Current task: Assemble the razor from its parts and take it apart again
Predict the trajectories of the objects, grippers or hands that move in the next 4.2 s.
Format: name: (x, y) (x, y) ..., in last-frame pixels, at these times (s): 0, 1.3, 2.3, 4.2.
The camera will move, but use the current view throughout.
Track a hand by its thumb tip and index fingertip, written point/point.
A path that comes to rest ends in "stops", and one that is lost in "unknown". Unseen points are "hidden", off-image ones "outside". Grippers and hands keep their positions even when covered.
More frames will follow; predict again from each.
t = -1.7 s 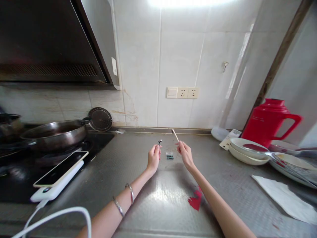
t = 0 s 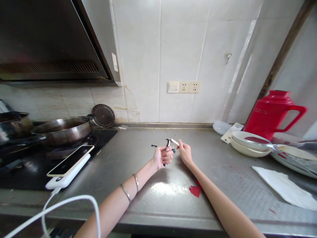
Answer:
white toothbrush: (178, 144) (179, 143) (166, 153) (169, 153)
left hand: (169, 147)/(167, 151) (166, 141)/(165, 155) (163, 140)/(163, 150) (162, 140)/(162, 150)
right hand: (180, 140)/(178, 150) (182, 137)/(188, 147) (166, 153)/(167, 160) (170, 157)/(169, 162)

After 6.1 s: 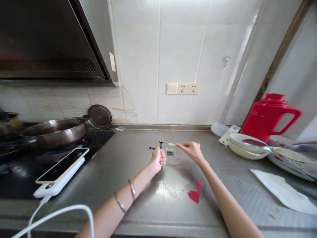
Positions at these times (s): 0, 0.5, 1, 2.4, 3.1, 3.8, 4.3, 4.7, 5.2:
white toothbrush: (178, 145) (178, 145) (177, 145) (168, 164) stops
left hand: (162, 149)/(162, 154) (163, 151)/(163, 155) (164, 152)/(164, 156) (157, 143)/(157, 149) (158, 143)/(157, 150) (160, 145)/(159, 152) stops
right hand: (177, 144)/(186, 152) (177, 144)/(186, 151) (176, 144)/(183, 152) (168, 156)/(168, 160) (166, 157)/(167, 159) (171, 150)/(170, 151) (171, 151)/(169, 152) (171, 150)/(169, 152) (172, 148)/(170, 150)

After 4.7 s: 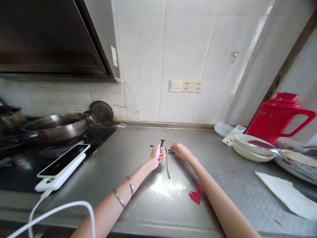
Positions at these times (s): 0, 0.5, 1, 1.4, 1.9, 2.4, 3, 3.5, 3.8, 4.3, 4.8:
black and silver razor handle: (161, 149) (160, 148) (158, 148) (165, 145) (169, 148) (168, 149) (167, 149) (167, 149) (167, 150) (162, 145) (162, 144)
green and black razor cartridge: (171, 150) (171, 147) (170, 142) (170, 139) (169, 138) (168, 139) (168, 138) (167, 138) (167, 138) (162, 132) (161, 131)
left hand: (162, 144)/(161, 152) (161, 143)/(161, 151) (157, 143)/(160, 150) (168, 146)/(169, 147) (171, 150)/(171, 150) (170, 150)/(170, 150) (171, 149)/(170, 151) (171, 148)/(170, 151) (171, 148)/(170, 150) (163, 141)/(166, 142) (161, 138)/(165, 140)
right hand: (173, 149)/(171, 151) (174, 147)/(172, 149) (172, 142)/(168, 142) (172, 140)/(172, 140) (173, 139)/(172, 139) (172, 139)/(171, 140) (172, 138)/(172, 137) (172, 138)/(173, 138) (172, 138)/(173, 138) (170, 138)/(169, 142) (162, 146)/(163, 152)

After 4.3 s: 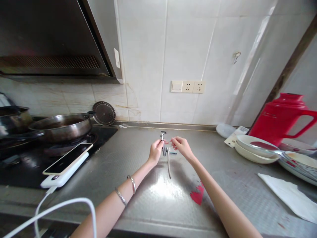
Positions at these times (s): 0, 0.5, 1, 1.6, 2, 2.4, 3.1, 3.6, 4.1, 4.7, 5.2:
black and silver razor handle: (163, 145) (163, 144) (165, 152) (163, 157) stops
green and black razor cartridge: (163, 132) (162, 131) (163, 145) (162, 149) stops
green and black razor cartridge: (154, 146) (154, 146) (154, 146) (154, 146) (154, 146) (155, 146) (155, 146) (168, 144) (169, 145) (168, 145) (172, 147)
left hand: (164, 141)/(167, 142) (162, 138)/(166, 140) (146, 137)/(151, 140) (148, 139)/(152, 141) (154, 144)/(154, 144) (157, 147)/(153, 145) (156, 146)/(155, 143) (166, 142)/(166, 143) (168, 144)/(170, 149) (165, 146)/(166, 147) (164, 144)/(162, 146)
right hand: (171, 138)/(170, 142) (163, 146)/(164, 152) (166, 154)/(168, 159) (163, 158)/(166, 160) (174, 149)/(175, 153) (181, 146)/(182, 151) (182, 146)/(184, 150) (170, 146)/(168, 140) (167, 146)/(166, 143) (170, 145)/(169, 145) (176, 146)/(174, 147)

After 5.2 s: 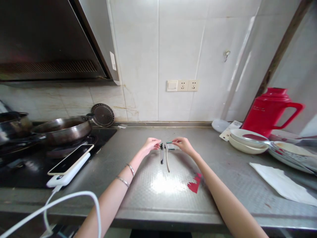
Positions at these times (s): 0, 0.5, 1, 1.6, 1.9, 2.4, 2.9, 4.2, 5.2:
black and silver razor handle: (162, 155) (162, 155) (162, 155) (162, 154) (162, 154) (166, 144) (178, 141) hidden (205, 149)
white toothbrush: (167, 158) (167, 158) (167, 158) (167, 158) (167, 158) (167, 158) (168, 157) (170, 149) (204, 138)
green and black razor cartridge: (161, 145) (161, 145) (161, 145) (162, 145) (162, 145) (165, 136) (175, 131) hidden (199, 142)
left hand: (162, 141)/(161, 143) (163, 145)/(160, 148) (165, 151)/(160, 156) (164, 154)/(162, 155) (164, 154)/(162, 155) (167, 146)/(164, 150) (169, 146)/(167, 151) (169, 148)/(167, 152) (174, 149)/(173, 154)
right hand: (173, 143)/(172, 143) (175, 146)/(174, 146) (174, 147)/(173, 147) (175, 144)/(174, 145) (175, 144)/(175, 145) (168, 140)/(167, 142) (177, 137)/(175, 137) (192, 142)/(191, 142) (199, 137)/(196, 138)

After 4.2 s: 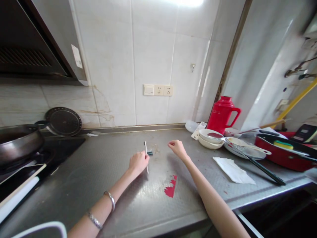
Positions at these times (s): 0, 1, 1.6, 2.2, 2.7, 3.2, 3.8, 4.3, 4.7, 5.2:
white toothbrush: (147, 157) (178, 141) (184, 148) (186, 151) stops
green and black razor cartridge: (150, 152) (150, 152) (150, 152) (150, 152) (150, 153) (154, 156) (185, 143) (191, 148) stops
clear plastic cartridge case: (150, 153) (150, 153) (150, 153) (150, 153) (150, 153) (154, 156) (185, 143) (191, 148) stops
left hand: (146, 155)/(145, 159) (152, 156)/(151, 160) (150, 156)/(149, 160) (147, 157)/(145, 148) (148, 156)/(146, 144) (154, 160)/(151, 146) (151, 156)/(151, 148) (150, 156)/(152, 150) (151, 157)/(153, 153) (150, 155)/(151, 151)
right hand: (169, 145)/(168, 146) (174, 141)/(173, 142) (185, 148)/(184, 148) (177, 144)/(176, 143) (160, 154)/(156, 150) (156, 162)/(153, 152) (188, 148)/(184, 142) (194, 152)/(189, 146) (194, 152)/(187, 143) (180, 146)/(177, 142)

